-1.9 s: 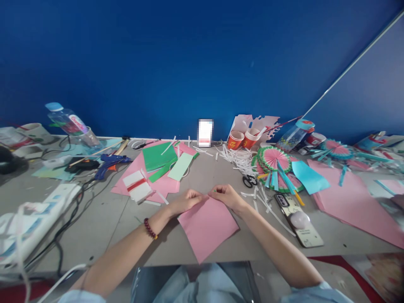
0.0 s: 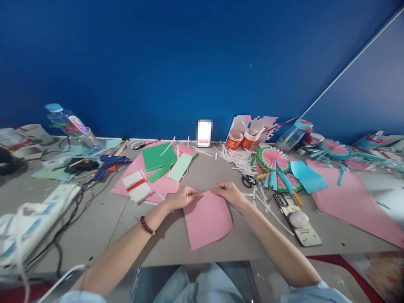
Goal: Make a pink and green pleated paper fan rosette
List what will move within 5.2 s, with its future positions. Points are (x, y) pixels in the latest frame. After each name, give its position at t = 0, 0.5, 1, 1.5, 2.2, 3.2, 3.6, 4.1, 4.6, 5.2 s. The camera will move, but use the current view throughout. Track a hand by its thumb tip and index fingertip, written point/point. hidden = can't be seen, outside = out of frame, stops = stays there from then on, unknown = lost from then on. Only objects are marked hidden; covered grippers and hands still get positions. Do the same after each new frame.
pink paper sheet with green edge strips: (208, 218) (208, 207) stops
left hand: (204, 195)/(199, 205) (199, 186)/(195, 194) (195, 181)/(197, 183) (192, 186)/(200, 181) (205, 201)/(208, 191) (204, 200)/(206, 187) (206, 203)/(206, 187) (205, 202)/(205, 190) (208, 202)/(210, 187) (208, 202)/(209, 187)
right hand: (210, 190)/(212, 194) (215, 183)/(216, 187) (218, 180)/(216, 187) (217, 183)/(216, 184) (217, 194)/(212, 191) (212, 198)/(210, 188) stops

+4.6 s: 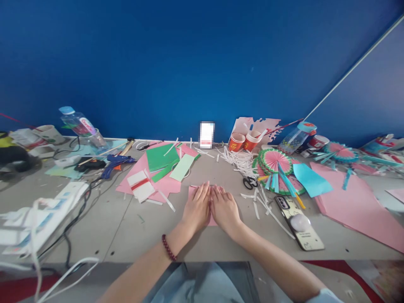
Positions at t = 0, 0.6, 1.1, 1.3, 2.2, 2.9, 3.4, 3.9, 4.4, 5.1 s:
left hand: (209, 203)/(211, 188) (209, 202)/(210, 188) (203, 201)/(206, 187) (203, 202)/(205, 188) (202, 202)/(202, 188) (202, 202)/(200, 187) (201, 200)/(200, 187) (203, 201)/(204, 186) (204, 201)/(205, 188) (196, 196)/(201, 188)
right hand: (214, 200)/(211, 189) (213, 201)/(211, 188) (214, 201)/(211, 188) (214, 202)/(211, 188) (213, 201)/(211, 189) (213, 201)/(211, 188) (214, 201)/(211, 188) (213, 201)/(210, 189) (213, 199)/(207, 187) (221, 195)/(217, 187)

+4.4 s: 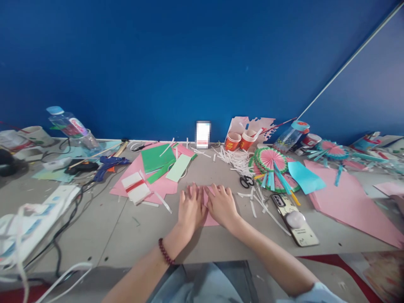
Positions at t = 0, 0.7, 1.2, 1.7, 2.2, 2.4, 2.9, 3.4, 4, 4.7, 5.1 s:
pink paper sheet with green edge strips: (206, 205) (208, 206) (202, 208) (202, 210) (202, 211) (202, 211) (205, 207) (205, 171) (204, 176) stops
left hand: (202, 201)/(203, 188) (194, 197)/(199, 189) (188, 185)/(193, 185) (190, 186)/(192, 189) (188, 188)/(193, 189) (189, 189)/(192, 190) (189, 186)/(194, 189) (187, 184)/(193, 181) (195, 190)/(198, 190) (193, 186)/(194, 189) (193, 186)/(195, 189)
right hand: (211, 199)/(205, 187) (219, 194)/(214, 187) (218, 189)/(217, 188) (217, 191)/(217, 191) (217, 192)/(217, 193) (217, 191)/(214, 191) (219, 185)/(216, 186) (225, 184)/(218, 181) (220, 188)/(216, 190) stops

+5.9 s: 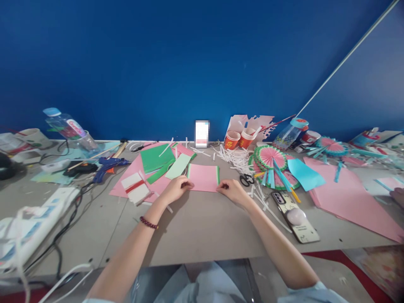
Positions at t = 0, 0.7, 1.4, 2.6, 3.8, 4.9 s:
left hand: (193, 186)/(193, 188) (194, 187)/(193, 189) (193, 188)/(193, 189) (191, 188)/(194, 190) (191, 196)/(196, 196) (202, 207)/(201, 197)
right hand: (218, 190)/(218, 192) (218, 190)/(218, 192) (218, 189)/(218, 192) (218, 190)/(216, 192) (219, 195)/(217, 197) (216, 203)/(211, 196)

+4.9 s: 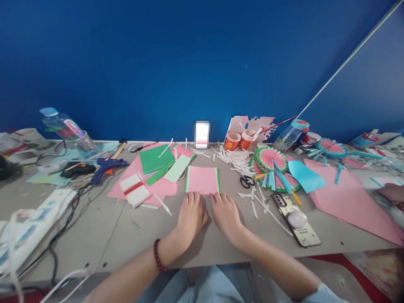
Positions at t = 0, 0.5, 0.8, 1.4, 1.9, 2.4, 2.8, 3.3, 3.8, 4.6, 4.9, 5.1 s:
pink paper sheet with green edge strips: (202, 181) (202, 181) (203, 181) (202, 181) (203, 180) (202, 180) (204, 183) (205, 186) (205, 186) (214, 179) stops
left hand: (202, 209)/(201, 199) (206, 210)/(208, 195) (206, 209)/(208, 199) (201, 205)/(206, 198) (197, 194)/(199, 195) (201, 192)/(202, 193) (196, 184)/(193, 186) (192, 181)/(189, 186) (182, 175)/(184, 172) (201, 191)/(205, 191) (191, 189)/(200, 182) (191, 188)/(199, 180)
right hand: (216, 205)/(211, 197) (213, 206)/(207, 195) (212, 206)/(207, 197) (213, 204)/(207, 196) (213, 195)/(211, 195) (216, 189)/(214, 192) (220, 185)/(218, 184) (222, 183)/(223, 182) (224, 182)/(223, 182) (217, 195)/(213, 190) (225, 189)/(231, 180) (226, 189)/(224, 180)

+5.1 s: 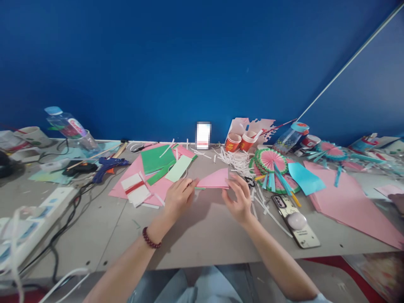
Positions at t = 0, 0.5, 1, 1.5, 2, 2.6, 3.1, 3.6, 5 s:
pink paper sheet with green edge strips: (213, 180) (203, 177) (204, 178) (204, 179) (203, 178) stops
left hand: (191, 188)/(200, 181) (187, 184)/(198, 176) (190, 185)/(198, 180) (194, 192)/(199, 191) (193, 192)/(205, 190) (195, 185)/(197, 187) (194, 184)/(195, 186) stops
right hand: (226, 189)/(224, 180) (222, 189)/(215, 185) (225, 186)/(215, 179) (222, 189)/(219, 191) (220, 191)/(214, 190) (220, 186)/(216, 189) (219, 185)/(217, 186) stops

